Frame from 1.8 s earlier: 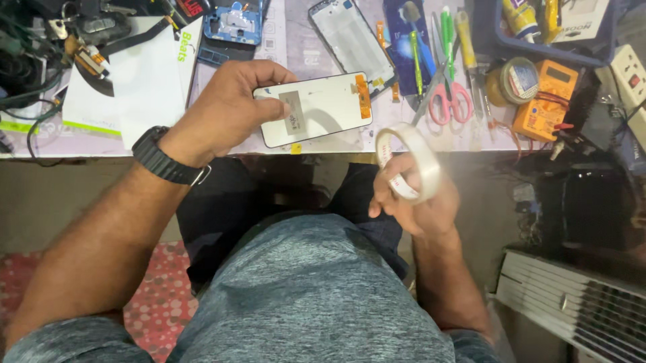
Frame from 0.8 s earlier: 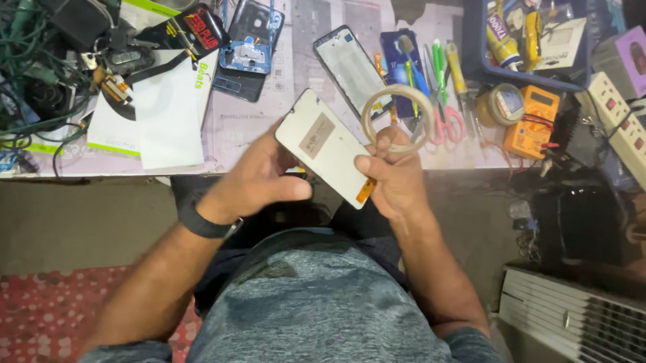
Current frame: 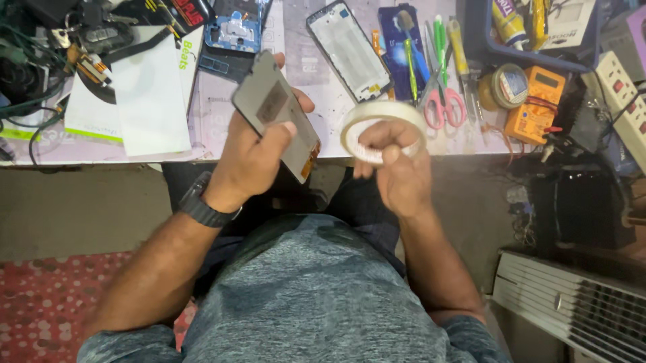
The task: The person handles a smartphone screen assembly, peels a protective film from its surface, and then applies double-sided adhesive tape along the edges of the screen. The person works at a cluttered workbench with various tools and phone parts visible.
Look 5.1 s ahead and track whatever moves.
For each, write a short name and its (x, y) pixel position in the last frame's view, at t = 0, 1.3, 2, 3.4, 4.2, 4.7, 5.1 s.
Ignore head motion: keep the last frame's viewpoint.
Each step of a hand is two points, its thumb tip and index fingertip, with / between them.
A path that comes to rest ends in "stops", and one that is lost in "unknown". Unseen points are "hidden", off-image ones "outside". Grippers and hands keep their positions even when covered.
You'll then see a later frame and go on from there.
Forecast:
white-backed phone screen with orange flex cable: (278, 116) (313, 142) (304, 121) (305, 111) (300, 103) stops
roll of clear adhesive tape: (383, 132) (361, 128) (341, 118) (323, 128) (317, 120) stops
left hand: (284, 129)/(280, 59) (318, 144)/(306, 82) (277, 116)/(278, 108) (263, 124)/(282, 114) (263, 118)/(279, 116) (268, 127)/(276, 115) (266, 126)/(276, 114)
right hand: (392, 142)/(370, 135) (367, 151)/(347, 149) (339, 136)/(340, 141) (326, 139)/(320, 129) (320, 131)/(315, 120) stops

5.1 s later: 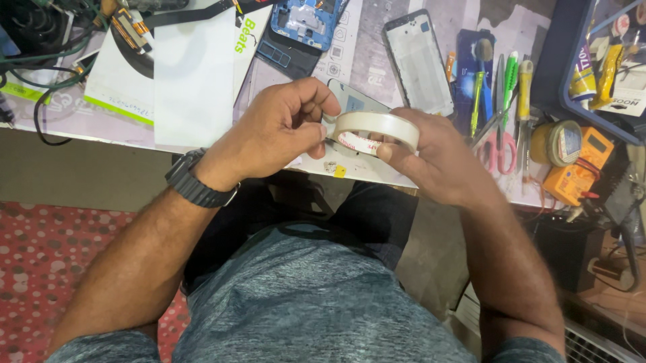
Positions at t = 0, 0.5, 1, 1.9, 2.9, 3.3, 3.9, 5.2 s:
roll of clear adhesive tape: (376, 134) (377, 134) (374, 133) (375, 135) (374, 135) (374, 135) (373, 137) (371, 146)
right hand: (379, 148)/(375, 134) (379, 150)/(376, 139) (379, 150)/(378, 141) (378, 152)/(376, 144) (378, 153)/(375, 143) (376, 154)/(373, 142) (378, 155)/(376, 147) (376, 175)/(380, 137)

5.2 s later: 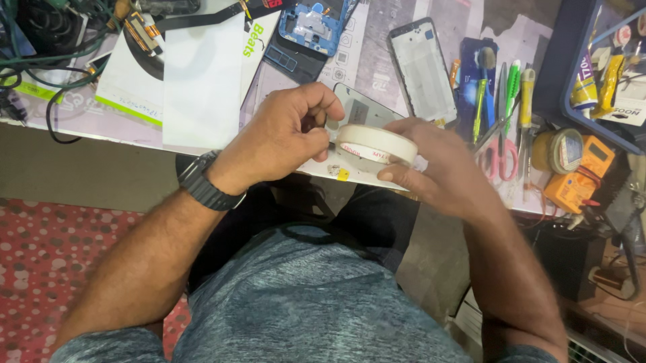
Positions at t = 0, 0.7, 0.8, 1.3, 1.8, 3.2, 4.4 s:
white-backed phone screen with orange flex cable: (369, 119) (375, 122) (375, 122) (371, 121) (371, 122) (368, 135) (369, 137)
roll of clear adhesive tape: (376, 147) (384, 148) (388, 149) (392, 155) (404, 162) (423, 181) (431, 179)
left hand: (327, 133)/(338, 120) (326, 134)/(337, 118) (325, 135)/(336, 117) (325, 131)/(336, 114) (324, 132)/(337, 115) (311, 141)/(325, 124) (315, 142)/(326, 126)
right hand: (381, 177)/(386, 139) (391, 174)/(400, 146) (395, 174)/(404, 150) (401, 182)/(407, 158) (403, 178)/(403, 163) (420, 219)/(400, 188) (429, 211)/(413, 183)

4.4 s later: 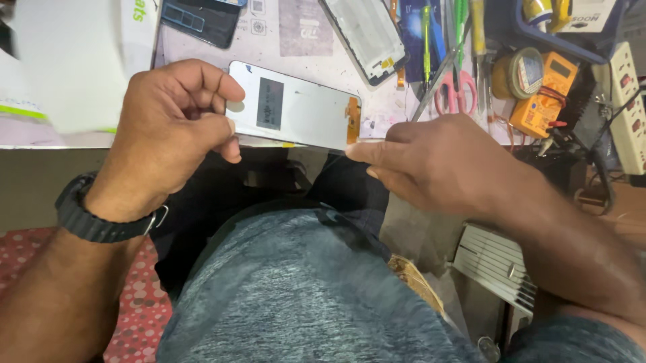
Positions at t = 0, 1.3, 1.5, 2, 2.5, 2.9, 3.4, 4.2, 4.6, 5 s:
white-backed phone screen with orange flex cable: (294, 106) (296, 98) (294, 100) (293, 102) (287, 100) (285, 98) (284, 101) (285, 102) (293, 103) (322, 100)
roll of clear adhesive tape: (373, 142) (377, 141) (378, 141) (377, 140) (373, 137) (369, 134) (365, 131) (367, 132) (384, 138) (434, 143)
left hand: (232, 122)/(240, 100) (229, 117)/(241, 98) (231, 118)/(241, 98) (229, 120)/(237, 99) (226, 118)/(233, 99) (222, 120)/(229, 100) (220, 122)/(227, 103) (219, 122)/(226, 102) (213, 129)/(222, 104) (226, 131)/(234, 98)
right hand: (377, 179)/(354, 151) (381, 173)/(356, 146) (379, 175)/(355, 146) (381, 174)/(357, 144) (365, 168)/(345, 138) (359, 169)/(343, 137) (363, 166)/(342, 135) (366, 163)/(342, 139) (388, 173)/(358, 144) (427, 195)/(394, 150)

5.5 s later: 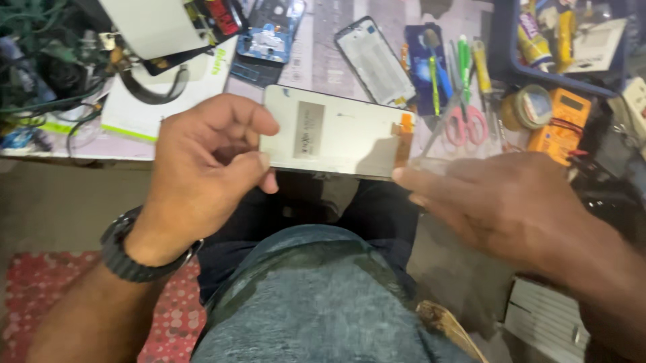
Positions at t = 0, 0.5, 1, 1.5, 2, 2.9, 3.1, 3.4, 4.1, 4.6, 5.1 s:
white-backed phone screen with orange flex cable: (337, 132) (333, 131) (327, 129) (321, 129) (310, 132) (307, 130) (307, 129) (305, 129) (313, 143) (317, 143) (315, 134)
roll of clear adhesive tape: (434, 166) (426, 164) (416, 159) (405, 158) hidden hidden hidden hidden (390, 187) (393, 184) (392, 174)
left hand: (263, 154)/(273, 131) (261, 154)/(271, 129) (260, 153)/(267, 129) (262, 151)/(268, 128) (259, 149)/(267, 131) (255, 144)/(263, 128) stops
right hand: (434, 210)/(402, 170) (418, 202)/(393, 168) (411, 194)/(388, 166) (399, 193)/(380, 169) (375, 181)/(361, 163) (360, 169)/(353, 153) (361, 171)/(353, 155) (358, 175)/(352, 159) (391, 182)/(367, 175) (394, 191)/(373, 177) (379, 186)/(369, 168)

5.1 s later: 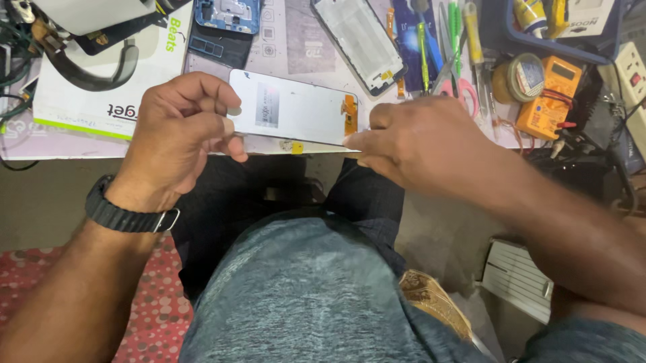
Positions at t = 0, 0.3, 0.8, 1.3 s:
white-backed phone screen with orange flex cable: (293, 109) (289, 99) (297, 73) (298, 68)
roll of clear adhesive tape: (379, 149) (378, 144) (377, 134) hidden
left hand: (223, 121)/(234, 103) (223, 111)/(233, 94) (226, 82)/(238, 60) (213, 76)/(230, 51)
right hand: (365, 163)/(353, 145) (373, 151)/(352, 133) (369, 151)/(354, 117) (376, 138)/(361, 123)

